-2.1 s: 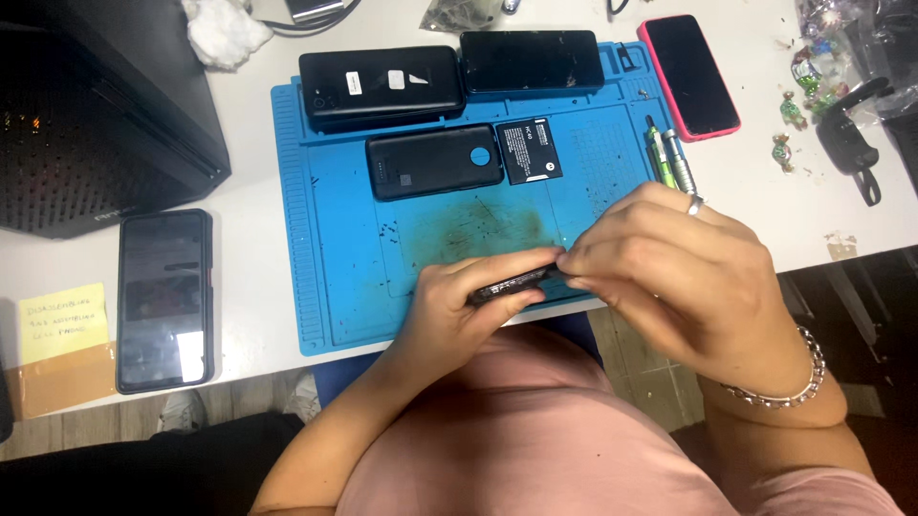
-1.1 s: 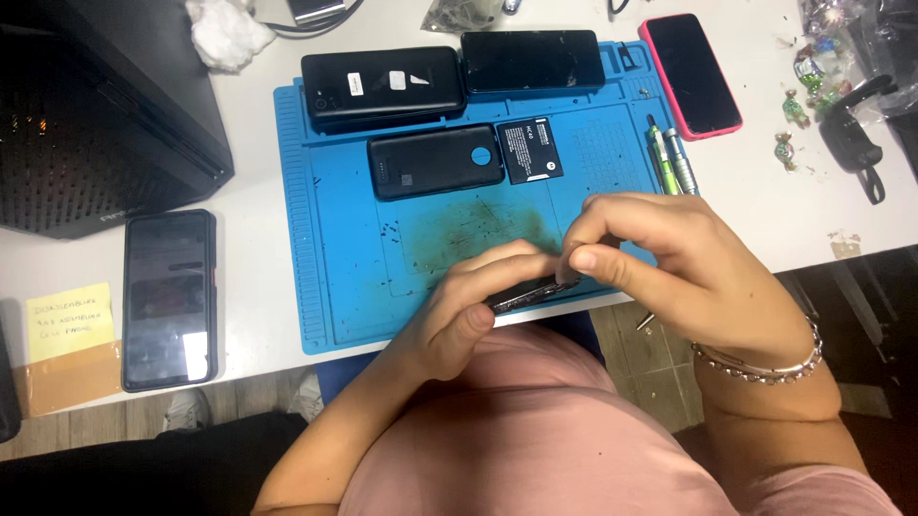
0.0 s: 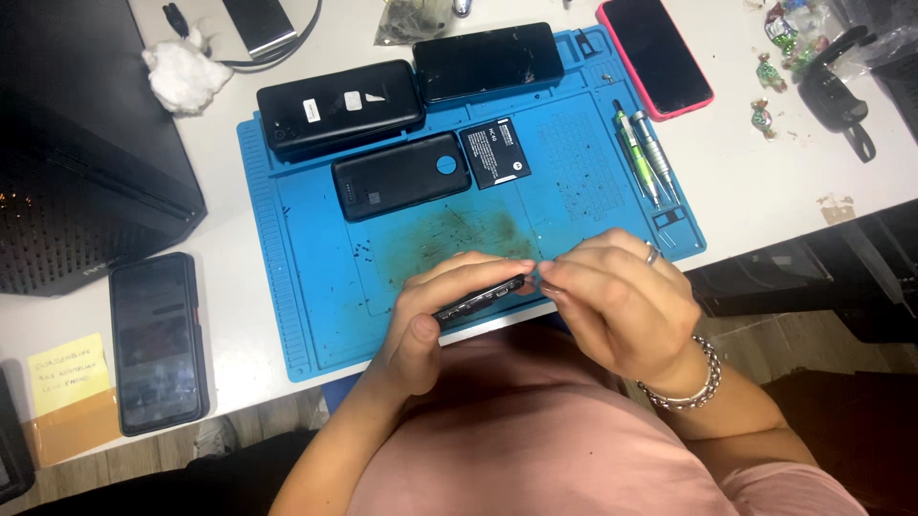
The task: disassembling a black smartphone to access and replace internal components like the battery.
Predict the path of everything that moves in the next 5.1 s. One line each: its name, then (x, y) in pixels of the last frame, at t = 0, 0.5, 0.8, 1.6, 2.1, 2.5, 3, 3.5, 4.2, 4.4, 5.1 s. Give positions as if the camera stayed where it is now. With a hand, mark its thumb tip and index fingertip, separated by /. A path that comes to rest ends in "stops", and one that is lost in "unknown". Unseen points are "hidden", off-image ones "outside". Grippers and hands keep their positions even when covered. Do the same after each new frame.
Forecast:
opened black smartphone: (480, 300) (479, 303) (478, 302) (453, 295) (460, 283) (456, 282) (457, 281) (463, 281) (479, 275) (503, 292) (515, 296)
small thin pry pick: (535, 272) (535, 268) (531, 268) (563, 259) (511, 271) (506, 271) (511, 275) (515, 266) (532, 261) hidden hidden
left hand: (424, 320)/(528, 275) (425, 321)/(526, 279) (425, 321)/(522, 280) (390, 293)/(512, 271) (482, 284)/(474, 266) (479, 281)/(472, 270) (497, 284)/(482, 269) (503, 280)/(485, 269) (509, 284)/(506, 259) (525, 304)/(528, 268) (539, 312)/(536, 277)
right hand: (553, 288)/(546, 268) (546, 261)/(540, 275) (537, 260)/(536, 282) (568, 254)/(549, 257) (523, 268)/(521, 266) (514, 271)/(511, 271) (517, 287)/(515, 275) (523, 268)/(520, 273) (548, 266)/(529, 269) (564, 290)/(549, 280) (560, 281)/(549, 274)

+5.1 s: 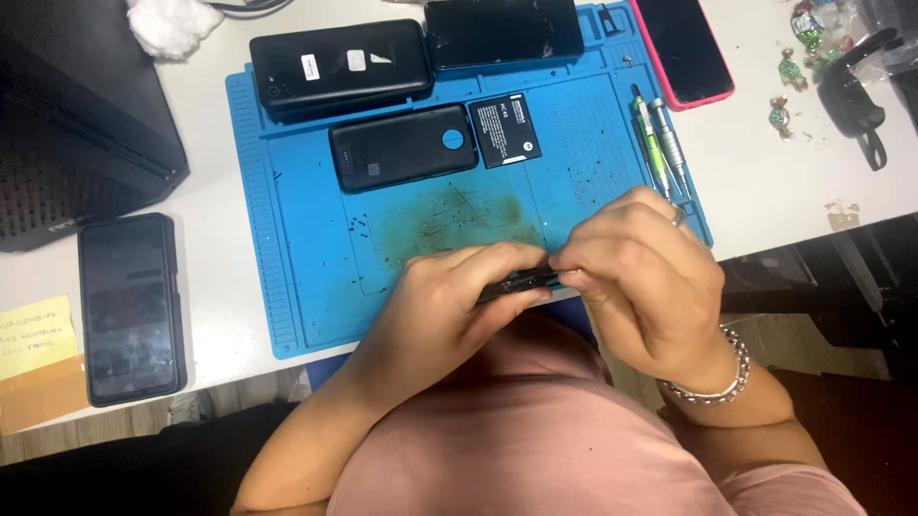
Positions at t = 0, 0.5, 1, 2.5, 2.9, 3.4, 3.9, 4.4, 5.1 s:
opened black smartphone: (519, 282) (541, 296) (523, 278) (528, 276) (522, 264) (468, 255) (477, 260) stops
small thin pry pick: hidden hidden hidden (539, 258) (552, 257) (743, 168) (657, 172) (623, 178) (620, 180)
black plastic motherboard cover: hidden hidden hidden hidden hidden (521, 231) (533, 251) stops
left hand: (545, 301)/(543, 264) (562, 318)/(537, 304) (548, 293)/(548, 265) (552, 292)/(519, 286) (549, 287)/(538, 269) (526, 267)/(523, 204) (529, 282)/(534, 210) (542, 285)/(548, 203) (551, 288)/(549, 207)
right hand: (575, 270)/(560, 262) (571, 270)/(583, 291) (572, 279)/(555, 264) (546, 258)/(570, 269) (567, 240)/(577, 255) (752, 154)/(754, 136) (665, 169)/(664, 148) (631, 173)/(628, 157) (627, 174)/(624, 158)

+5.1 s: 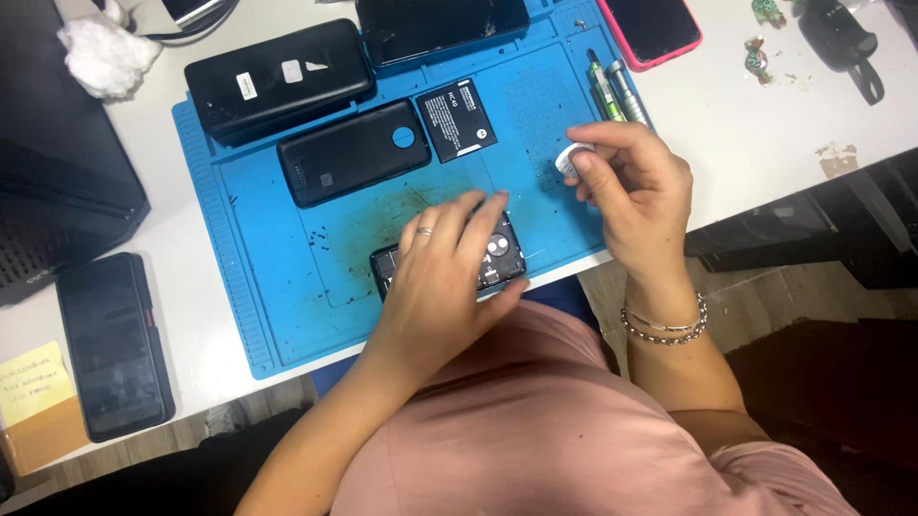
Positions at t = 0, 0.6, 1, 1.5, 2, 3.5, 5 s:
small thin pry pick: (572, 159) (571, 160) (610, 144) (632, 143) (623, 147) (658, 194) hidden
black plastic motherboard cover: (499, 248) (501, 251) (500, 251) (510, 70) (516, 94) (514, 102) (514, 102)
left hand: (519, 280)/(503, 198) (511, 273)/(520, 202) (495, 254)/(505, 208) (503, 91)/(506, 71) (519, 131)/(527, 122) (376, 306)/(342, 247) (277, 286)/(268, 266)
right hand: (578, 153)/(574, 135) (576, 153)/(571, 137) (621, 138)/(619, 121) (647, 135)/(644, 117) (634, 135)/(632, 116) (663, 180)/(666, 180) (566, 200)/(541, 191)

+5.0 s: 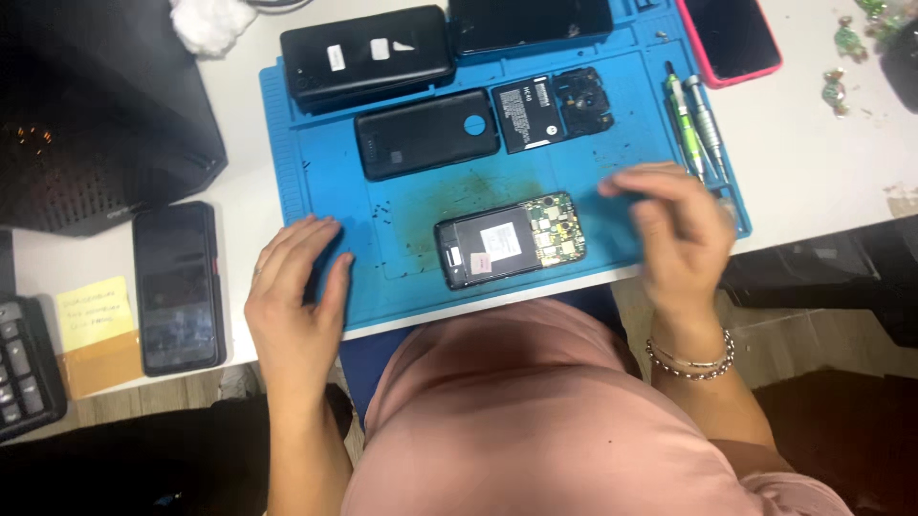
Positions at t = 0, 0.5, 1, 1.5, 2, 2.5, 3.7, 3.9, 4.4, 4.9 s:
green precision screwdriver: (686, 125) (686, 125) (686, 125) (686, 125) (686, 125) (686, 125) (698, 130) (733, 101) (823, 69) (735, 112)
left hand: (345, 250)/(341, 230) (329, 253)/(339, 258) (328, 255)/(338, 260) (335, 259)/(344, 262) (339, 262)/(347, 264) (338, 260)/(345, 264) (336, 266)/(345, 267) (335, 265)/(345, 268) (334, 265)/(343, 266) (422, 217)/(419, 203)
right hand: (641, 202)/(614, 191) (754, 262)/(676, 257) (785, 183)/(780, 170) (724, 237)/(724, 219) (729, 216)/(732, 203) (747, 197)/(755, 193) (698, 90)/(722, 92) (745, 61)/(756, 72) (856, 40)/(867, 40) (738, 103)/(767, 39)

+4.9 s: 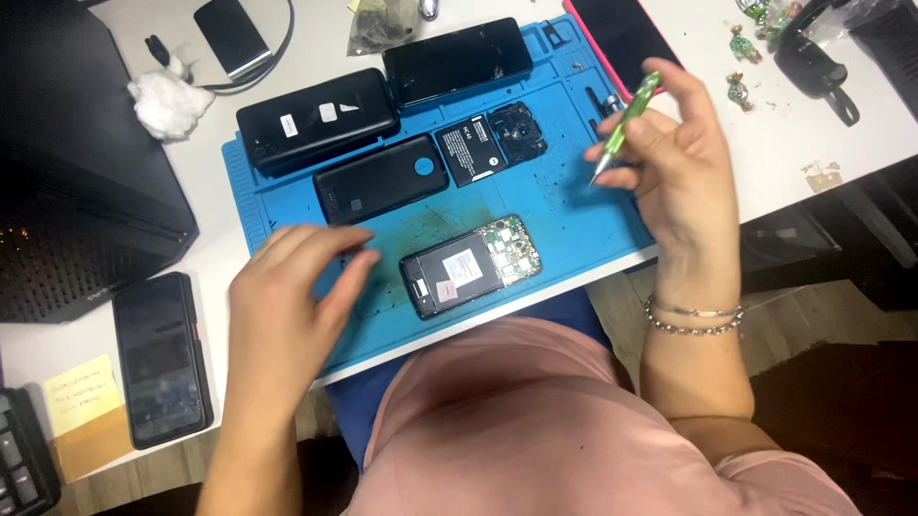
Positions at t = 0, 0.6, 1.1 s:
green precision screwdriver: (624, 128) (603, 146) (608, 146)
left hand: (373, 256)/(369, 244) (488, 168)/(473, 142) (431, 140)/(444, 143)
right hand: (632, 118)/(648, 62) (596, 148)/(642, 82) (602, 145)/(649, 82)

